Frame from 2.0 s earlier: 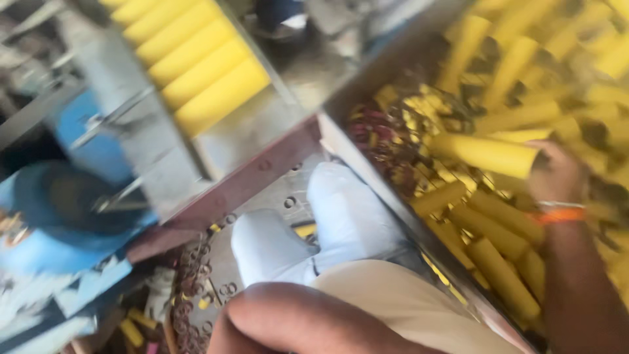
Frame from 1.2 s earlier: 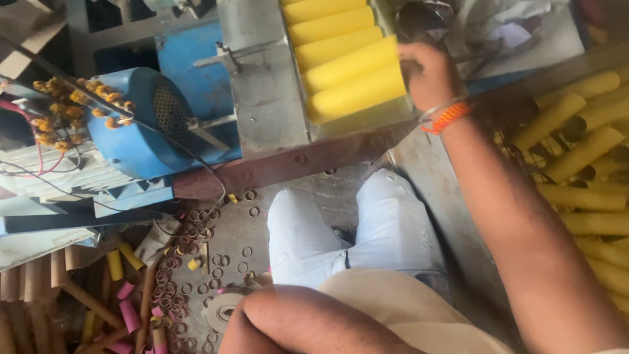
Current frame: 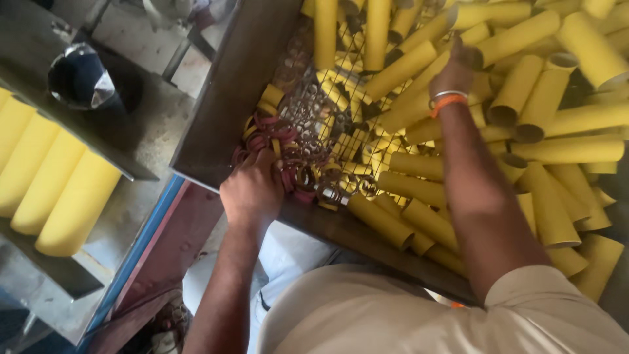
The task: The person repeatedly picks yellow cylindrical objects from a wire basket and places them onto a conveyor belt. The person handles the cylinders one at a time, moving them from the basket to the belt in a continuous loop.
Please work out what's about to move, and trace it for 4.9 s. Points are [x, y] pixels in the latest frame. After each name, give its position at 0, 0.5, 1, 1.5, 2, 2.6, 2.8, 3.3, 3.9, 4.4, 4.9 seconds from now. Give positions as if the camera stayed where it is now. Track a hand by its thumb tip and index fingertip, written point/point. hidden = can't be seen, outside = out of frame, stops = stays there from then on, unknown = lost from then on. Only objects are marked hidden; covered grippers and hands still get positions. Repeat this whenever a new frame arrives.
pair of yellow tubes: [418, 96] [381, 160] [214, 97] [95, 193] [29, 213] stops
pair of yellow tubes: hidden hidden hidden hidden hidden [474, 131] [443, 126] [412, 133] [100, 250] [25, 276] [33, 284]
left hand: [278, 161]/[273, 164] [271, 179]/[263, 179] [212, 275]/[213, 276] [154, 209]/[40, 178] [26, 147]/outside [253, 125]/[251, 123] [298, 158]/[298, 156] [302, 156]/[301, 146] [149, 257]/[125, 268] [138, 250]/[12, 227] [185, 211]/[117, 179]
right hand: [435, 77]/[445, 50] [396, 127]/[390, 119] [289, 34]/[271, 0] [94, 149]/[78, 139] [217, 331]/[194, 300] [386, 143]/[384, 121] [459, 114]/[486, 77] [430, 120]/[428, 100] [201, 136]/[180, 100] [85, 178]/[68, 168] [325, 158]/[323, 147]

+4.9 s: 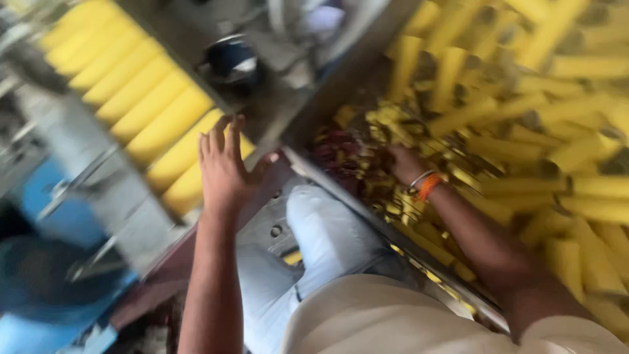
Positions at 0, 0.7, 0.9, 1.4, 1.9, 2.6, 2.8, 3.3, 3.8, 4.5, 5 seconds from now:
pair of yellow tubes: hidden [441, 109] [442, 103] [437, 129] [360, 103] [219, 159] [220, 158] [160, 152] stops
pair of yellow tubes: hidden hidden hidden hidden hidden hidden hidden hidden [424, 193] [377, 136] [248, 149]
left hand: [281, 160]/[244, 120] [373, 165]/[368, 149] [374, 168]/[366, 148] [379, 164]/[368, 142] [336, 182]/[305, 151] [232, 186]/[183, 143] [235, 183]/[189, 145] [391, 196]/[385, 161] [382, 186]/[370, 162] [341, 193]/[321, 153] [164, 210]/[132, 194]
right hand: [379, 163]/[377, 154] [459, 106]/[469, 76] [452, 90]/[454, 58] [445, 139]/[438, 123] [422, 78]/[424, 48] [237, 124]/[236, 119] [342, 125]/[341, 118] [419, 207]/[420, 196] [424, 209]/[424, 205] [438, 103]/[443, 80] [294, 112]/[293, 88]

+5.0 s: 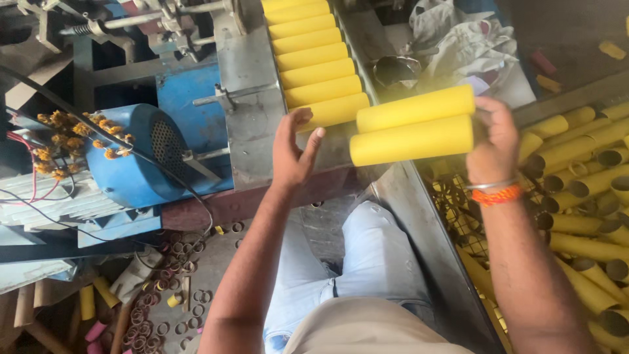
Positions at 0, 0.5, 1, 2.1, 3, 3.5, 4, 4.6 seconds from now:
pair of yellow tubes: [415, 125] [351, 131] [329, 95] stops
pair of yellow tubes: hidden hidden [469, 249] [526, 194] [376, 131] [354, 131] [315, 101] [315, 101]
left hand: [328, 133]/[310, 111] [347, 163]/[333, 104] [444, 185]/[448, 143] [459, 188]/[455, 186] [324, 141]/[301, 114] [350, 160]/[335, 108] [467, 209]/[472, 183] [464, 206]/[466, 184]
right hand: [462, 118]/[473, 101] [398, 119]/[392, 111] [493, 243]/[496, 234] [574, 206]/[566, 192] [421, 122]/[420, 109] [439, 138]/[435, 132] [462, 223]/[477, 217] [449, 181]/[447, 173]

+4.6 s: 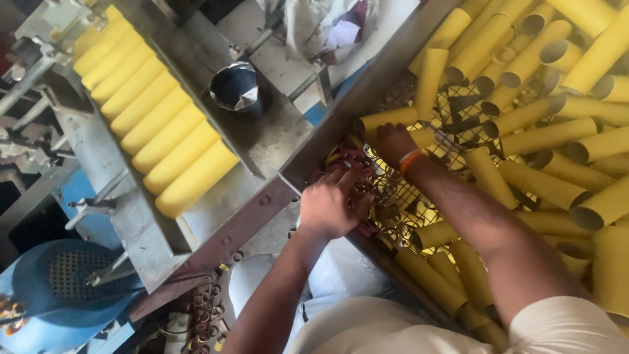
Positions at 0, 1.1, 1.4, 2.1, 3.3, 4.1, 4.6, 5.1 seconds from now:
pair of yellow tubes: [398, 126] [245, 198] [195, 207] [168, 176] stops
pair of yellow tubes: hidden hidden hidden hidden [421, 139] [275, 172] [213, 199] [161, 182]
left hand: [369, 199]/[363, 173] [178, 253]/[170, 250] [222, 237]/[156, 195] [333, 210]/[313, 167] [358, 191]/[350, 177] [192, 223]/[184, 215] [233, 222]/[183, 179] [321, 224]/[301, 186]
right hand: [379, 143]/[374, 135] [308, 147]/[303, 138] [260, 155]/[237, 150] [402, 190]/[403, 182] [446, 171]/[445, 166] [320, 129]/[311, 106] [227, 176]/[223, 170] [439, 198]/[444, 185]

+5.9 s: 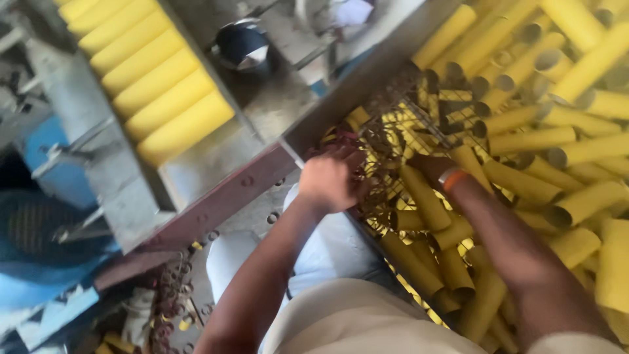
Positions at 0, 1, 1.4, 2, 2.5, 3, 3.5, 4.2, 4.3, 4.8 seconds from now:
pair of yellow tubes: [418, 152] [317, 113] [216, 131] [178, 120] stops
pair of yellow tubes: hidden hidden hidden hidden [455, 218] [437, 205] [408, 141] [221, 147] [219, 146] [178, 136]
left hand: [372, 181]/[364, 151] [296, 343]/[306, 330] outside/[277, 342] [324, 258]/[325, 244] [389, 193]/[385, 172] [391, 187]/[384, 168] [328, 205]/[319, 182] [213, 199]/[153, 152] [229, 188]/[169, 132] [280, 174]/[257, 127]
right hand: [416, 165]/[410, 161] [383, 84]/[383, 46] [233, 92]/[223, 77] [439, 158]/[440, 154] [402, 228]/[395, 212] [409, 213]/[408, 207] [476, 128]/[466, 120] [279, 125]/[250, 109] [262, 121]/[242, 114] [432, 167]/[438, 154]

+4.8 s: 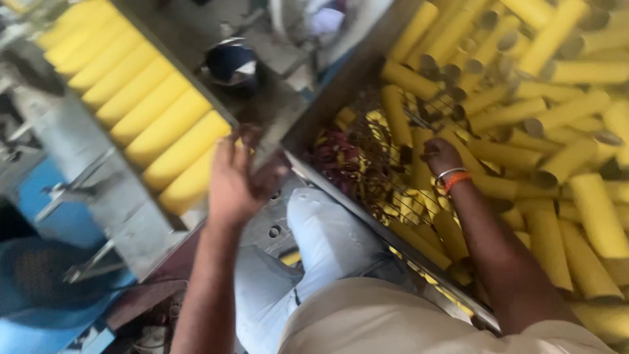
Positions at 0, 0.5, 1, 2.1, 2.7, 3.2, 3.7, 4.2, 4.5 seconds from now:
pair of yellow tubes: [408, 133] [400, 132] [415, 176] [291, 131] [215, 164] [168, 152] stops
left hand: [281, 172]/[254, 131] [364, 174]/[358, 146] [366, 168]/[360, 148] [188, 238]/[180, 227] [234, 188]/[190, 147] [317, 180]/[299, 137] [349, 181]/[345, 161] [353, 187]/[345, 166] [357, 188]/[349, 166]
right hand: [418, 153]/[422, 140] [402, 152]/[407, 124] [431, 181]/[430, 165] [344, 103]/[342, 83] [266, 123]/[252, 118] [444, 172]/[443, 166] [412, 165]/[410, 154] [418, 165]/[414, 153] [443, 153]/[441, 149]

